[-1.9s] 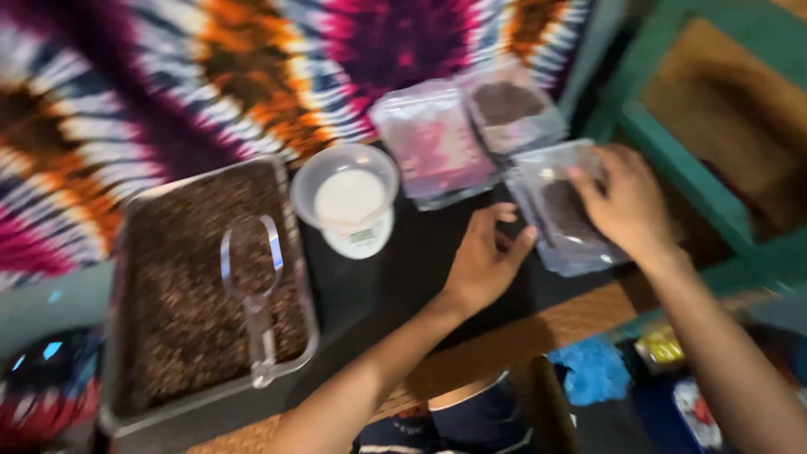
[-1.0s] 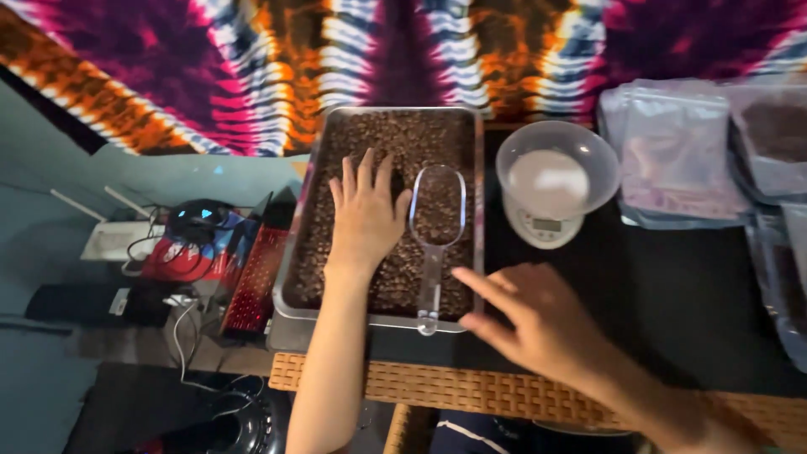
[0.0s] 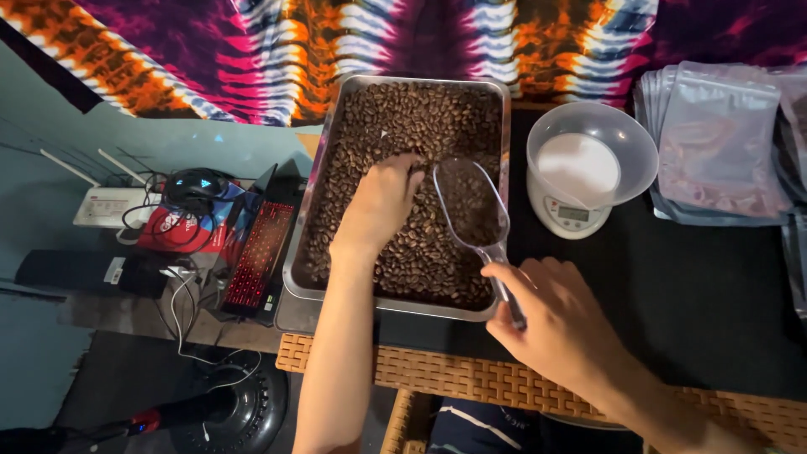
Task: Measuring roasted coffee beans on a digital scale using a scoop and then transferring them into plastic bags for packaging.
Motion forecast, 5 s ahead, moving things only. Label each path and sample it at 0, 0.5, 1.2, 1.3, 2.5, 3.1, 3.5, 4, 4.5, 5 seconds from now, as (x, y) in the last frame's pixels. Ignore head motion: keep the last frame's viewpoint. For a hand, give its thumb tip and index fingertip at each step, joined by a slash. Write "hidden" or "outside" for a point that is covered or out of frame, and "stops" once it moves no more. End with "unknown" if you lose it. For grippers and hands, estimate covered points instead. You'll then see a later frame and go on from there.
clear plastic scoop: (484, 233) (481, 254) (478, 293) (467, 272) (499, 197) (625, 164) (681, 175) (743, 153) stops
left hand: (420, 175)/(422, 164) (481, 208)/(486, 185) (436, 163)/(419, 173) (442, 160)/(425, 191) (396, 121)/(439, 121) (558, 192)/(517, 118) (630, 212)/(578, 126) (572, 217)/(568, 191) stops
right hand: (508, 302)/(490, 278) (504, 317)/(482, 291) (516, 346)/(490, 330) (494, 317)/(469, 299) (556, 258)/(535, 229) (676, 212)/(686, 131) (681, 201)/(690, 153) (734, 174)/(759, 133) (713, 174)/(755, 134) (715, 173)/(754, 135)

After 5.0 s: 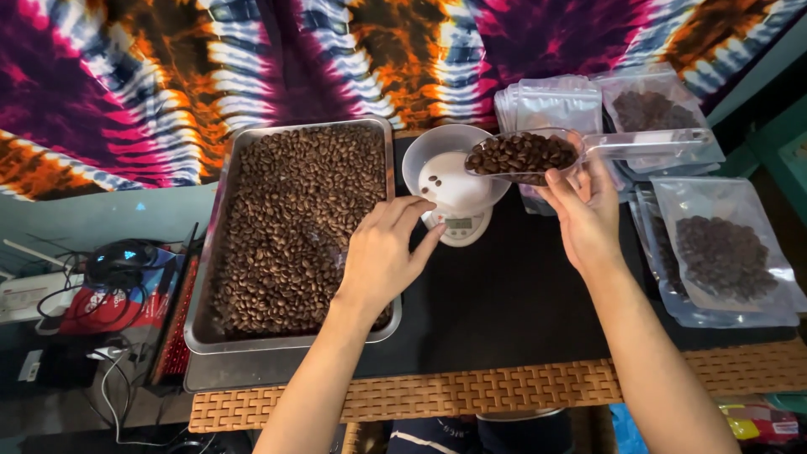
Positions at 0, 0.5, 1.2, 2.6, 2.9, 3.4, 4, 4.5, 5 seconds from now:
clear plastic scoop: (564, 151) (565, 151) (564, 152) (578, 148) (582, 147) (581, 148) (583, 149) (583, 148) (573, 152)
right hand: (547, 171)/(573, 134) (544, 172)/(573, 133) (550, 170)/(573, 131) (561, 167)/(588, 131) (565, 166)/(594, 129) (560, 167)/(593, 131) (566, 164)/(598, 130) (567, 165)/(593, 131) (557, 169)/(582, 134)

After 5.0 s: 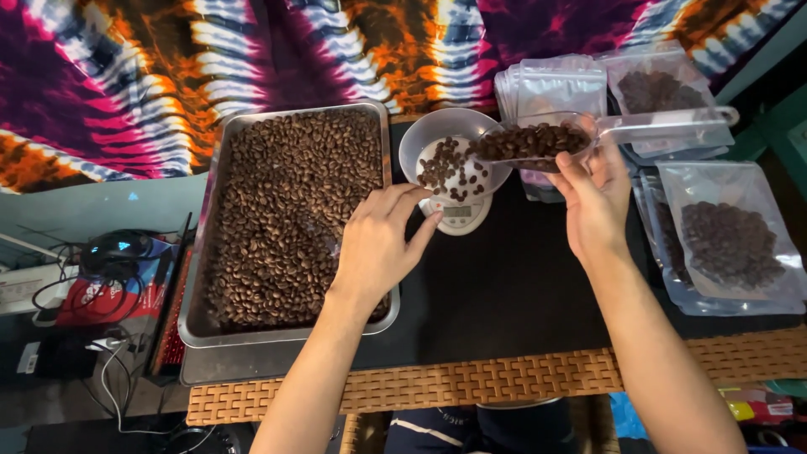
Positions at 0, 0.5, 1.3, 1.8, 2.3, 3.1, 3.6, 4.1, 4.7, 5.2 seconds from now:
clear plastic scoop: (576, 136) (589, 133) (561, 144) (566, 145) (574, 143) (586, 145) (585, 146) (584, 146) (575, 148) (569, 148)
right hand: (560, 154)/(586, 117) (568, 148)/(601, 113) (532, 150)/(580, 127) (541, 159)/(583, 147) (548, 159)/(596, 144) (557, 153)/(600, 127) (553, 156)/(597, 131) (559, 152)/(598, 132) (550, 159)/(590, 132) (539, 157)/(577, 136)

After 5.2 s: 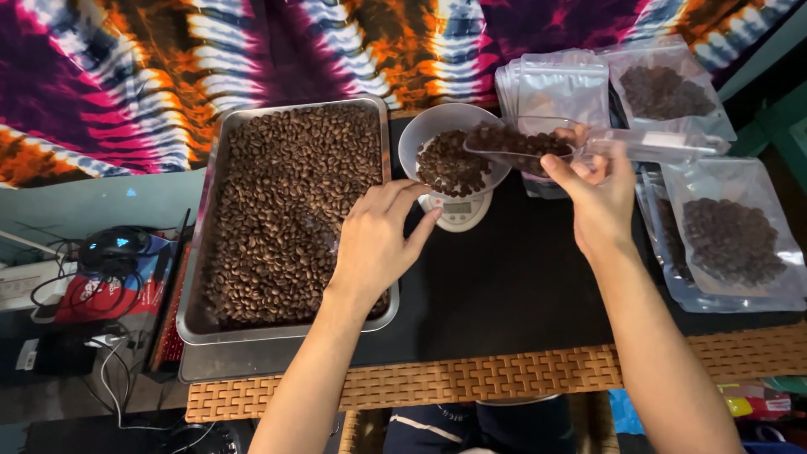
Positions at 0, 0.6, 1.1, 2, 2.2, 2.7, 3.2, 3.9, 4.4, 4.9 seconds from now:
clear plastic scoop: (570, 144) (570, 145) (563, 144) (584, 141) (587, 139) (578, 140) (559, 146) (514, 181) (396, 217) (377, 234)
left hand: (438, 210)/(428, 192) (437, 211)/(427, 193) (437, 210)/(429, 191) (437, 211)/(429, 191) (437, 211)/(429, 191) (437, 210)/(429, 191) (437, 211)/(429, 191) (428, 195)/(424, 158) (348, 150)/(361, 156) (344, 175)/(345, 173)
right hand: (540, 153)/(579, 132) (545, 151)/(581, 125) (533, 158)/(570, 131) (548, 154)/(591, 122) (549, 153)/(595, 118) (550, 149)/(588, 121) (541, 159)/(569, 130) (501, 205)/(513, 154) (400, 283)/(416, 211) (445, 179)/(432, 138)

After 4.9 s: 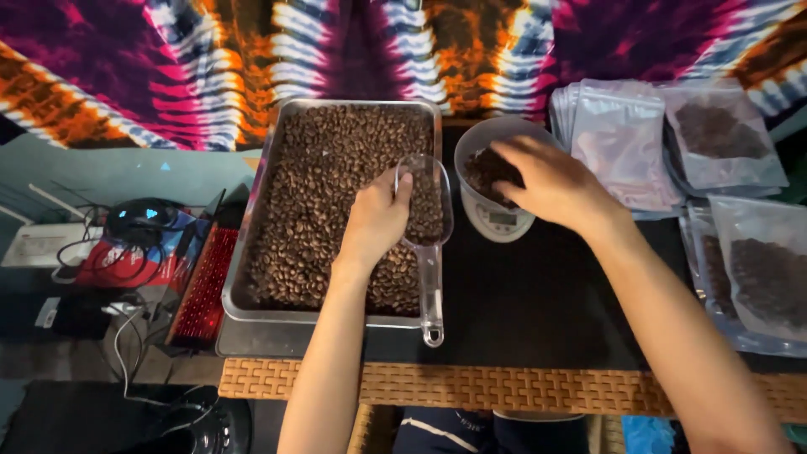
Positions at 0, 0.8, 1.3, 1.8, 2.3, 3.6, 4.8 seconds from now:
clear plastic scoop: (426, 233) (439, 238) (432, 237) (405, 223) (404, 228) stops
silver zip pouch: (620, 145) (620, 145) (620, 145) (620, 145) (620, 145) (648, 192) (572, 332)
silver zip pouch: hidden hidden hidden hidden hidden (699, 176) (721, 182)
left hand: (404, 172)/(400, 170) (415, 172)/(414, 174) (407, 168)/(411, 171) (383, 172)/(375, 163) (409, 175)/(399, 151) (582, 332)/(584, 309) (536, 257)/(535, 319)
right hand: (500, 188)/(491, 147) (463, 165)/(453, 144) (426, 200)/(417, 183) (459, 207)/(453, 193) (575, 214)/(597, 180) (584, 238)/(611, 216) (554, 426)/(547, 361)

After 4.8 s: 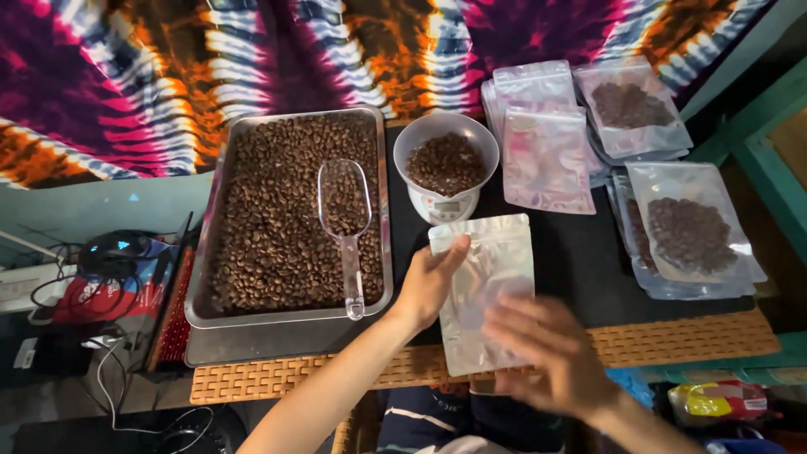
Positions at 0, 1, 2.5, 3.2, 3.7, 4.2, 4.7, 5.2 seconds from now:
translucent plastic weighing bowl: (445, 155) (445, 155) (446, 153) (462, 132) (471, 141) (482, 148) stops
silver zip pouch: (485, 294) (484, 308) (472, 282) (471, 278) (472, 278) stops
left hand: (467, 236)/(474, 293) (477, 250)/(475, 262) (416, 220)/(452, 239) (415, 205)/(450, 227) (418, 194)/(452, 215) (428, 202)/(439, 224) (434, 181)/(439, 205) (434, 173)/(437, 198)
right hand: (493, 385)/(485, 328) (491, 245)/(501, 248) (479, 142)/(497, 127) (509, 152)/(509, 128) (530, 166)/(535, 118) (546, 172)/(556, 123) stops

